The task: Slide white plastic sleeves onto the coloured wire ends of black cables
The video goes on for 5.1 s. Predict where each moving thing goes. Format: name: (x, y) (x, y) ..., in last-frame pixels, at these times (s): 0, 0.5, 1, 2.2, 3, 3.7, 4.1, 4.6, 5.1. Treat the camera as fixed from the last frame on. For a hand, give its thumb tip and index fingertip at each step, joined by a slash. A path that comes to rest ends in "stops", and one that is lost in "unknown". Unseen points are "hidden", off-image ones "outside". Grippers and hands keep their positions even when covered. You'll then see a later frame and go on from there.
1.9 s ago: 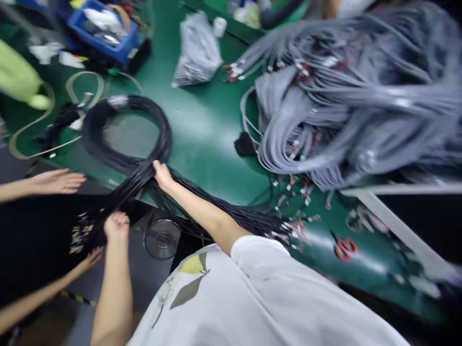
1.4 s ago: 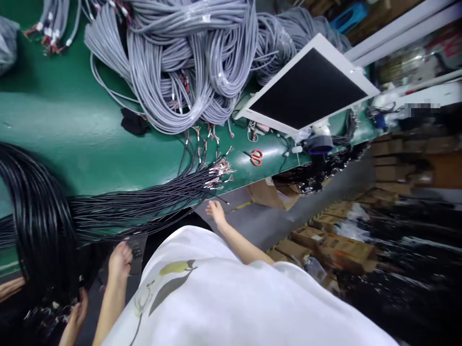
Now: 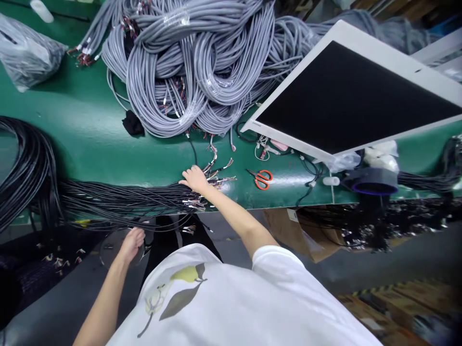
straight black cable bundle with coloured wire ends: (137, 200) (136, 197) (136, 198) (136, 198) (136, 198) (155, 188) (159, 197) stops
black cloth glove: (133, 123) (133, 123) (133, 123) (133, 123) (221, 148) (242, 158) (239, 177) (226, 156) (242, 196)
orange-handled scissors: (261, 179) (261, 179) (272, 178) (288, 185) stops
left hand: (147, 226)/(144, 227) (155, 206)/(148, 206) (149, 231)/(147, 226) (149, 244)/(150, 239) (198, 232)/(197, 232) (205, 174)/(206, 173) (210, 198)/(209, 198) (209, 207)/(210, 203) (173, 229)/(174, 227)
right hand: (178, 180)/(184, 176) (231, 170)/(228, 163) (264, 186)/(269, 178) (167, 155)/(160, 148) (231, 158)/(224, 153) (247, 176)/(240, 167) (254, 184)/(244, 181) (237, 167)/(225, 167) (253, 198)/(244, 196)

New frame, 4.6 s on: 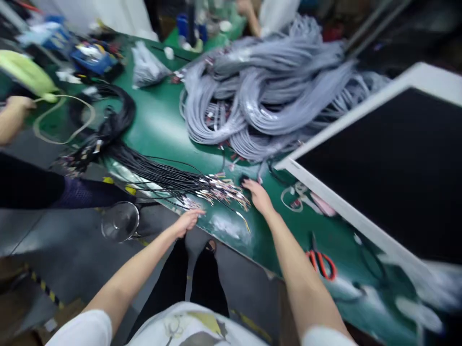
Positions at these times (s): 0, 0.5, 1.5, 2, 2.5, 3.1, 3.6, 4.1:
straight black cable bundle with coloured wire ends: (166, 178) (166, 178) (166, 178) (147, 165) (156, 170) (155, 174) (157, 171) hidden
black cloth glove: (245, 181) (239, 227) (232, 220) (232, 220) (240, 233) (245, 177) (243, 183) (319, 267)
left hand: (199, 217)/(204, 216) (156, 212)/(158, 212) (148, 190)/(153, 194) (140, 188)/(138, 190) unknown
right hand: (250, 196)/(237, 190) (250, 236)/(242, 228) (229, 118)/(246, 111) (187, 182)/(199, 186) (237, 239)/(245, 229) (245, 185)/(246, 176) (244, 189)/(239, 179) (303, 267)/(312, 260)

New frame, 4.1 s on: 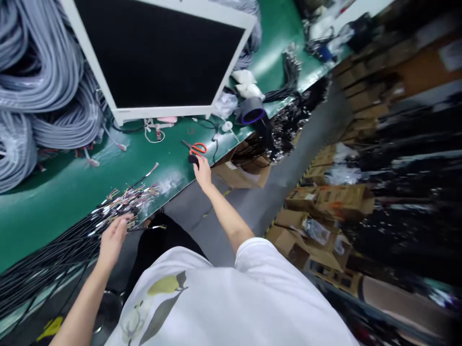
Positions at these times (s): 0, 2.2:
black cloth glove: (193, 159) (168, 173)
right hand: (193, 166)/(193, 157) (173, 181)/(163, 180)

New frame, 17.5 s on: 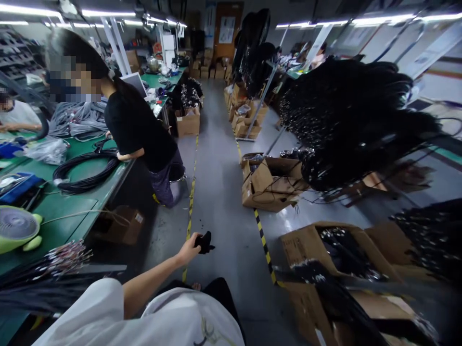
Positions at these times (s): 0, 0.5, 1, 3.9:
black cloth glove: (204, 242) (222, 177) (209, 149) (162, 81)
left hand: (199, 249)/(204, 238) (220, 181)/(218, 177) (210, 149)/(205, 150) (174, 104)/(174, 106)

